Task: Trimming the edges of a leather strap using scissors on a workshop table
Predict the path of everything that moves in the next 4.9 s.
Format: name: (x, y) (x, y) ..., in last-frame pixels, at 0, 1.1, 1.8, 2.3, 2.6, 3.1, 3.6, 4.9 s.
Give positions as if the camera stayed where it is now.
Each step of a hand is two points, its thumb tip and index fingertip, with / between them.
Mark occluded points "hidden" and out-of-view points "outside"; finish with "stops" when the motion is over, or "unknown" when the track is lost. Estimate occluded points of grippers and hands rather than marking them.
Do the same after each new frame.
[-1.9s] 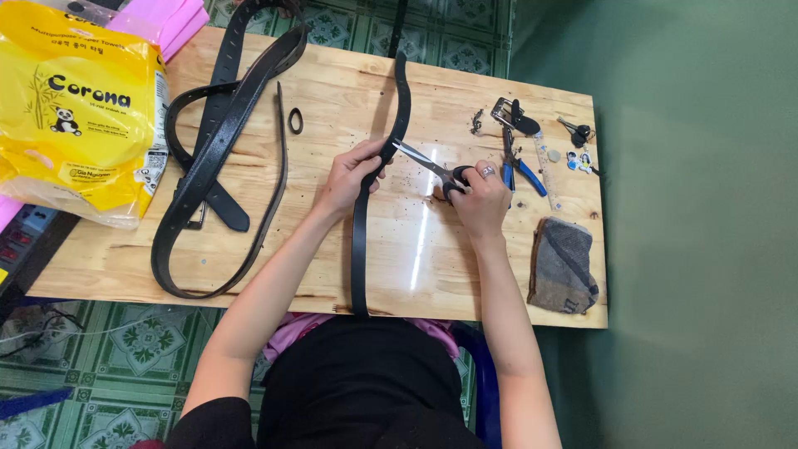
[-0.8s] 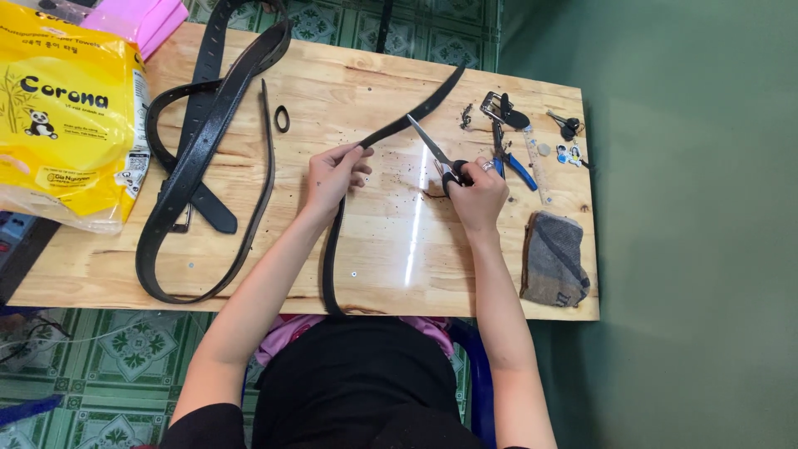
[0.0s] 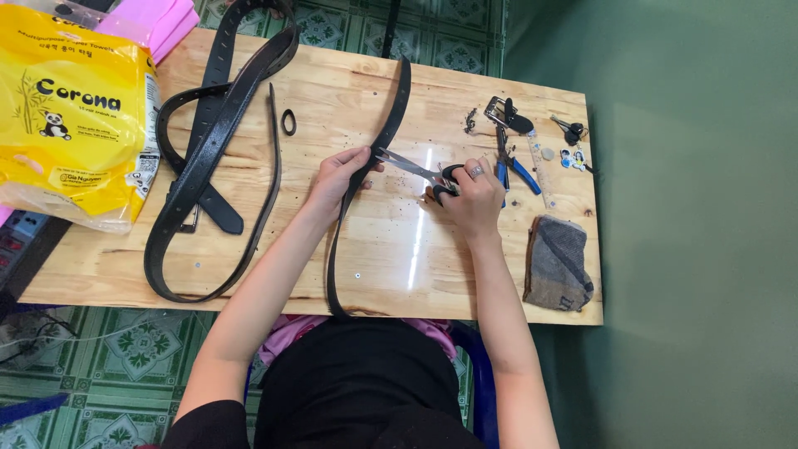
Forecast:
black-handled scissors: (430, 176) (424, 173) (417, 176) (416, 177) (417, 178) (412, 182) (416, 183) (423, 173)
left hand: (369, 148)/(376, 149) (369, 146)/(368, 143) (362, 147)/(362, 143) (362, 148)/(360, 142) (360, 148)/(359, 143) (362, 155)/(358, 145) (361, 157)/(360, 148) (365, 151)/(372, 142)
right hand: (441, 176)/(453, 181) (445, 177)/(450, 186) (437, 180)/(443, 187) (437, 186)/(441, 189) (437, 187)/(441, 191) (431, 196)/(435, 194) (432, 195)/(439, 195) (439, 194)/(444, 192)

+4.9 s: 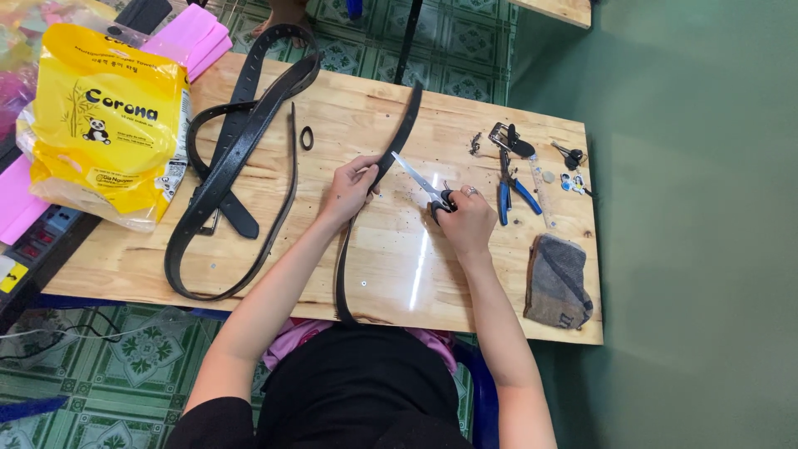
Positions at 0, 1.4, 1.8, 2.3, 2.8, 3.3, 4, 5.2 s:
black-handled scissors: (430, 190) (454, 178) (430, 192) (443, 184) (437, 181) (433, 176) stops
right hand: (445, 209)/(450, 207) (462, 201)/(470, 198) (447, 204)/(453, 204) (456, 200)/(462, 199) (446, 203)/(462, 179) (432, 204)/(461, 168) (431, 199)/(457, 171) (434, 202)/(455, 174)

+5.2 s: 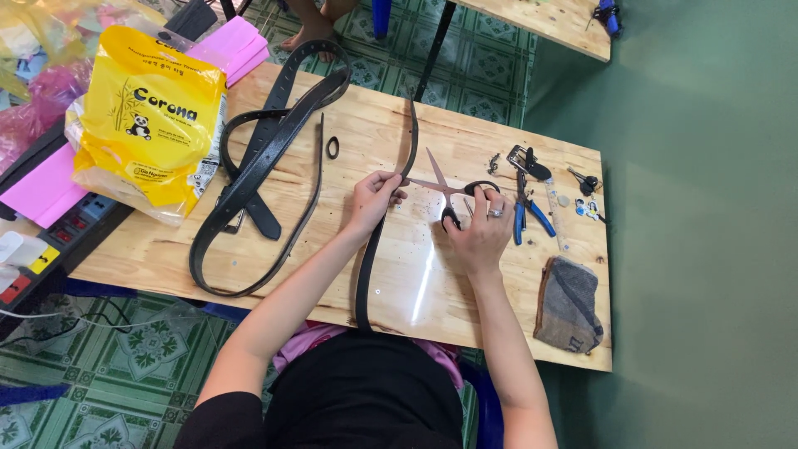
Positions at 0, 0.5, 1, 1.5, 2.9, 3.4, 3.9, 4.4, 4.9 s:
black-handled scissors: (449, 192) (445, 192) (440, 192) (440, 197) (435, 191) (430, 194) (433, 198) (431, 200) (433, 205)
right hand: (453, 216)/(476, 191) (447, 217)/(472, 191) (437, 218)/(466, 191) (470, 205)/(466, 201) (456, 209)/(459, 204) (445, 239)/(454, 209) (442, 236)/(458, 213) (436, 232)/(451, 221) (478, 202)/(475, 197)

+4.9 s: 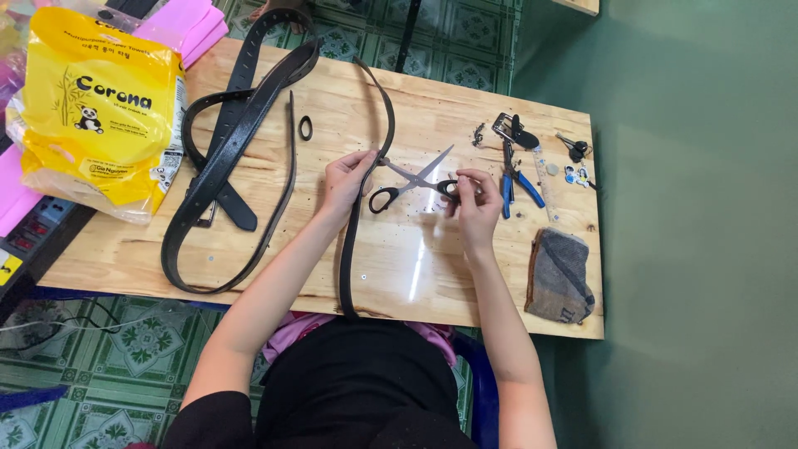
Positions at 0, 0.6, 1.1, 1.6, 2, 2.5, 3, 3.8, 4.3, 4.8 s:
black-handled scissors: (415, 183) (413, 167) (419, 169) (419, 176) (415, 174) (419, 165) (415, 167) (418, 181) (415, 164) (421, 169)
right hand: (463, 178)/(459, 172) (451, 181)/(444, 173) (461, 183)/(446, 175) (468, 182)/(471, 170) (463, 178)/(459, 164) (470, 176)/(449, 186) (456, 193)/(450, 171) (461, 179)/(458, 177) (460, 181)/(455, 174) (460, 179)/(461, 168)

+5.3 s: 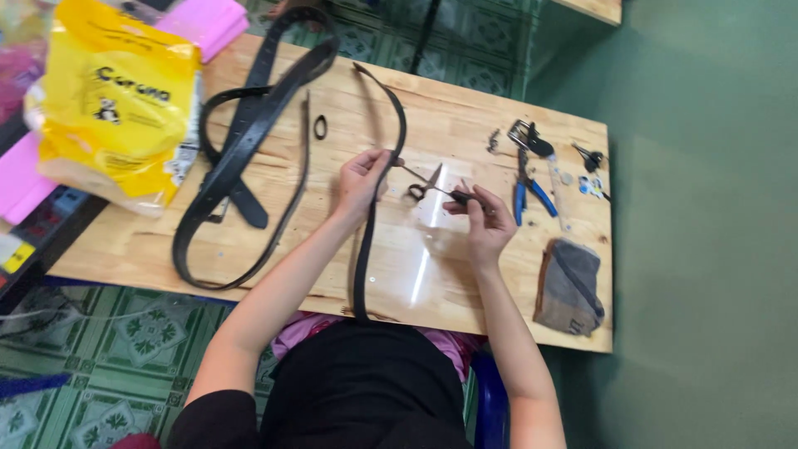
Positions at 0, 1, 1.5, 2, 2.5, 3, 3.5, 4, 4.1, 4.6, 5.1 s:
black leather strap: (377, 188) (382, 189) (383, 191) (385, 193) (388, 191) (389, 192) (389, 194) (403, 201) stops
black-handled scissors: (431, 187) (444, 178) (490, 163) stops
green-handled screwdriver: hidden hidden (475, 207) (475, 207) (475, 207) (475, 207) (469, 211) (447, 211) stops
left hand: (389, 152)/(394, 152) (402, 165)/(399, 158) (396, 159)/(400, 161) (407, 162)/(404, 178) (408, 164)/(401, 174) (407, 161)/(412, 169) (407, 162)/(410, 173) (418, 181)/(419, 186) (419, 182)/(420, 184) (421, 189)/(422, 186) (422, 190)/(420, 180)
right hand: (471, 201)/(476, 187) (491, 193)/(479, 208) (538, 195)/(522, 208) (520, 183)/(510, 190) (500, 189)/(511, 180) (491, 197)/(519, 181) (459, 206)/(467, 208) (438, 205)/(440, 204) (438, 205)/(440, 204) (435, 207)/(435, 205) (431, 209)/(431, 195)

